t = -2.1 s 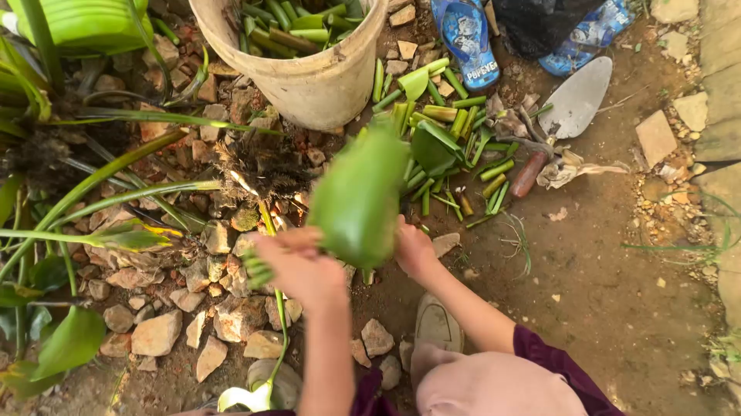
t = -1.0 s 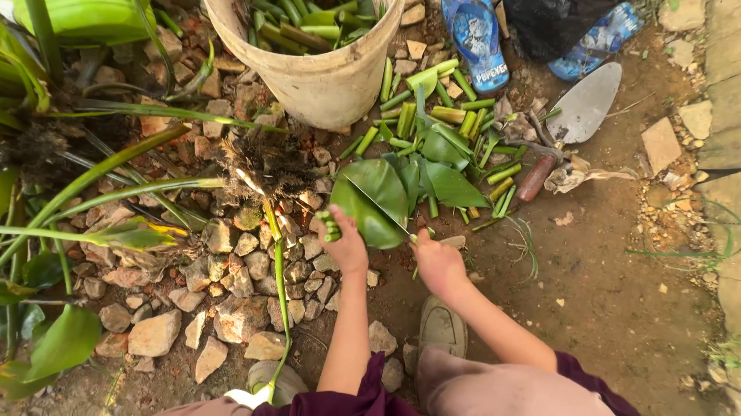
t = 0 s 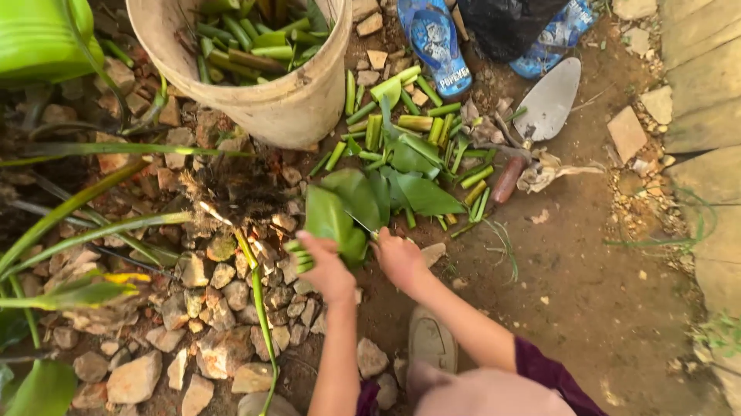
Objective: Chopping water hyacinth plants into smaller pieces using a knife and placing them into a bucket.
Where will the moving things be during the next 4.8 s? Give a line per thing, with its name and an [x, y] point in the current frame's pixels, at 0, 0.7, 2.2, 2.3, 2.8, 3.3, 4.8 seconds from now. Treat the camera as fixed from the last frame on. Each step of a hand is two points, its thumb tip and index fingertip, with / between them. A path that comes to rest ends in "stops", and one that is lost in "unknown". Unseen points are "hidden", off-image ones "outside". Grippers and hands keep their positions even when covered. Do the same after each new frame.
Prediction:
knife with yellow-green handle: [366, 230] [384, 242] [370, 247] [368, 249] [360, 248] [336, 217] [373, 233]
left hand: [301, 234]/[316, 242] [306, 228]/[328, 241] [292, 226]/[307, 234] [296, 226]/[308, 233] [317, 220]/[327, 229] [348, 230]/[352, 236] [324, 226]/[329, 230]
right hand: [375, 245]/[387, 240] [393, 260]/[408, 259] [386, 270]/[404, 267] [387, 269]/[403, 266] [388, 271]/[393, 267] [373, 254]/[375, 246] [389, 255]/[400, 250]

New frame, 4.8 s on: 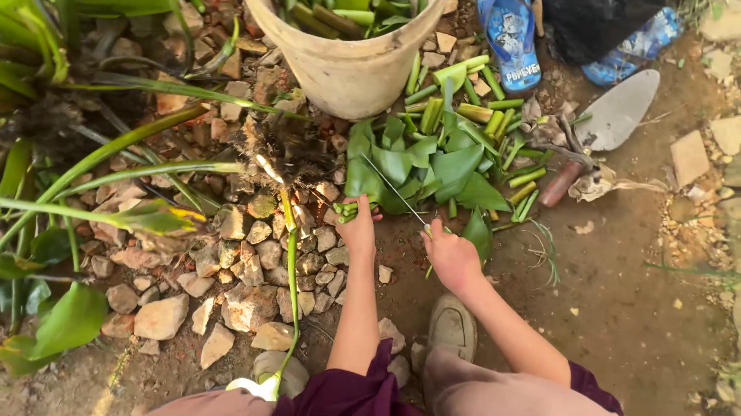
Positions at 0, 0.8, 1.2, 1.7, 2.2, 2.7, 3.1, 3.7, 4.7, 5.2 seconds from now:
knife with yellow-green handle: [412, 210] [414, 199] [416, 194] [399, 225] [384, 220] [377, 213] [380, 217] [378, 215] [394, 240] [394, 240]
bunch of leafy water hyacinth stalks: [357, 193] [388, 200] [362, 190] [376, 200] [376, 206] [375, 211] [370, 209] [346, 232] [422, 159] [446, 146]
left hand: [363, 195]/[366, 201] [401, 214]/[395, 222] [370, 207]/[364, 209] [379, 213]/[371, 212] [380, 218]/[372, 215] [381, 217]/[376, 216] [377, 215]/[370, 217] [355, 217]/[354, 227] [406, 192]/[401, 117] [435, 177]/[432, 131]
right hand: [424, 235]/[436, 232] [412, 216]/[417, 212] [416, 221]/[426, 224] [416, 248]/[431, 247] [413, 250]/[414, 238] [407, 241]/[407, 230] [406, 238]/[410, 232] [394, 237]/[405, 223] [470, 188]/[448, 116] [451, 175]/[461, 117]

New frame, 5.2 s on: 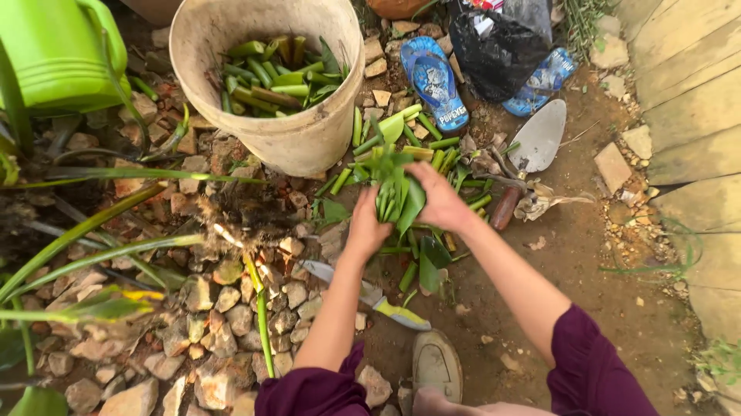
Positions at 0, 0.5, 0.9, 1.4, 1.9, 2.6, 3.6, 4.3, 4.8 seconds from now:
bunch of leafy water hyacinth stalks: [396, 194] [281, 2] [284, 65] [287, 84] stops
handful of thick chopped stalk pieces: [417, 150] [417, 150] [417, 150] [417, 150] [417, 150] [417, 150] [395, 168] [390, 153] outside
withered brown leaf with stem: [536, 201] hidden hidden hidden hidden [502, 145] [462, 134] [439, 117] outside
left hand: [391, 224]/[381, 184] [288, 62]/outside [286, 74]/[275, 36] [294, 64]/outside [415, 248]/[454, 217] [429, 253]/[435, 248] [398, 205]/[356, 156] [387, 176]/[375, 136] [208, 33]/outside
right hand: [404, 221]/[401, 169] [295, 48]/outside [297, 99]/[264, 10] [419, 15]/outside [512, 159]/[520, 116] [514, 146]/[520, 144] [413, 187]/[397, 126] [406, 176]/[386, 134] [239, 54]/outside

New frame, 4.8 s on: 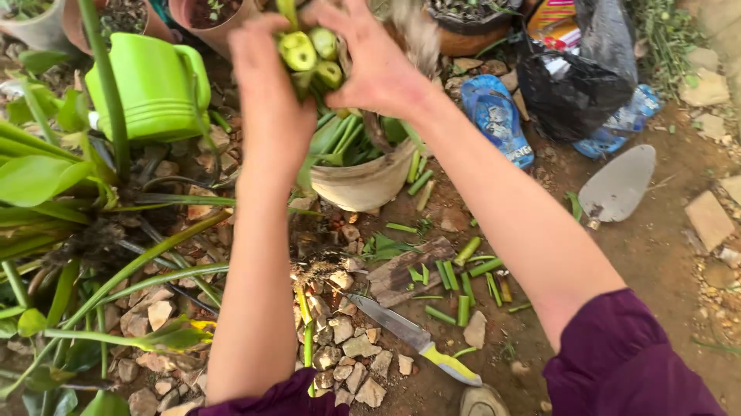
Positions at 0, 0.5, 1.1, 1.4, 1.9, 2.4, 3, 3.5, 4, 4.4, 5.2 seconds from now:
handful of thick chopped stalk pieces: [310, 55] [350, 110] [350, 110] [350, 110] hidden hidden hidden hidden hidden hidden hidden
handful of short green stalk pieces: [454, 277] [454, 277] [454, 277] [454, 277] [497, 248] [487, 282] [489, 274] [515, 237] [347, 101] [314, 101] hidden
withered brown leaf with stem: [411, 40] [370, 121] stops
left hand: [301, 84]/[282, 29] [329, 90]/[275, 35] [407, 240]/[430, 218] [400, 244]/[429, 217] [454, 273]/[446, 264] [481, 323]/[482, 283] [459, 298]/[478, 275] [463, 291]/[468, 254] [366, 139]/[337, 116] [415, 116]/[424, 71] [507, 312]/[497, 262]
right hand: [327, 103]/[305, 24] [451, 71]/[451, 68] [478, 190]/[483, 172] [499, 198]/[503, 183] [479, 263]/[473, 228] [493, 296]/[482, 265] [496, 286]/[486, 260] [512, 236]/[501, 225] [352, 41]/[348, 26] [518, 107]/[513, 102] [563, 299]/[533, 278]

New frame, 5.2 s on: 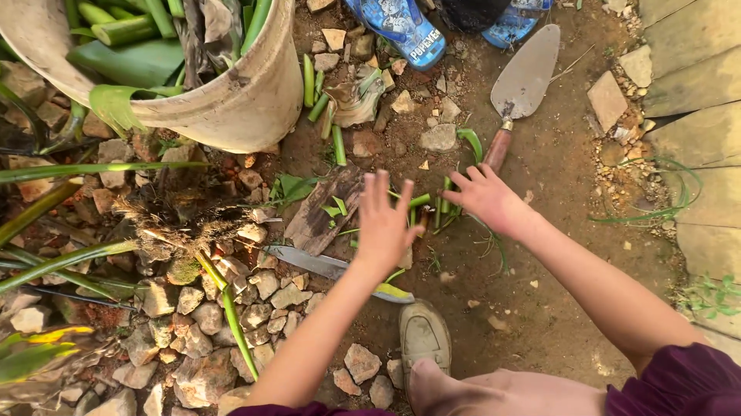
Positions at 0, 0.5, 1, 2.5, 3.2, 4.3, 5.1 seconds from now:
handful of thin green stalk pieces: [440, 206] [441, 220] [444, 217] [398, 218] [331, 150] [321, 126] outside
pale dried leaf: [359, 98] [359, 98] [359, 98] [359, 98] [359, 98] [365, 76] [260, 26]
left hand: [421, 227]/[405, 178] [413, 236]/[416, 196] [401, 222]/[402, 195] [360, 265]/[371, 245] [329, 227]/[341, 201] [288, 214]/[286, 179] [148, 23]/outside
right hand: [473, 203]/[444, 188] [463, 219]/[455, 210] [455, 224]/[452, 209] [417, 213]/[409, 206] [349, 139]/[328, 133] [339, 127]/[314, 98] outside

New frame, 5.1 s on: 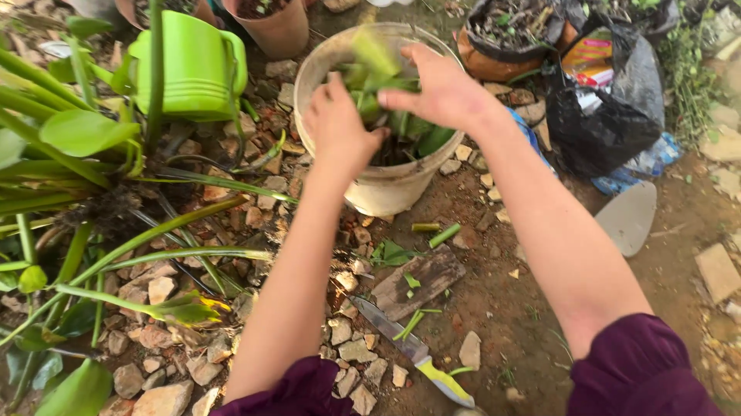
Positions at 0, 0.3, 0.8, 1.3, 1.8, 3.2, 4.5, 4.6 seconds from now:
knife with yellow-green handle: [411, 347] [411, 347] [411, 347] [411, 347] [411, 347] [392, 304] [376, 297] [372, 302]
handful of thin green stalk pieces: [373, 75] [366, 115] stops
pale dried leaf: [437, 147] [408, 119] stops
left hand: [381, 136]/[330, 72] [378, 162]/[354, 131] [383, 253]/[385, 243] [390, 284]/[400, 258] [302, 352]/[324, 320] [212, 278]/[219, 261] [313, 367]/[266, 346] [301, 373]/[275, 347]
right hand: [392, 77]/[414, 42] [460, 181]/[460, 182] [433, 260]/[422, 250] [439, 240]/[435, 229] [442, 144]/[476, 94] [396, 364]/[420, 363] [364, 344]/[370, 357] [361, 348]/[368, 360]

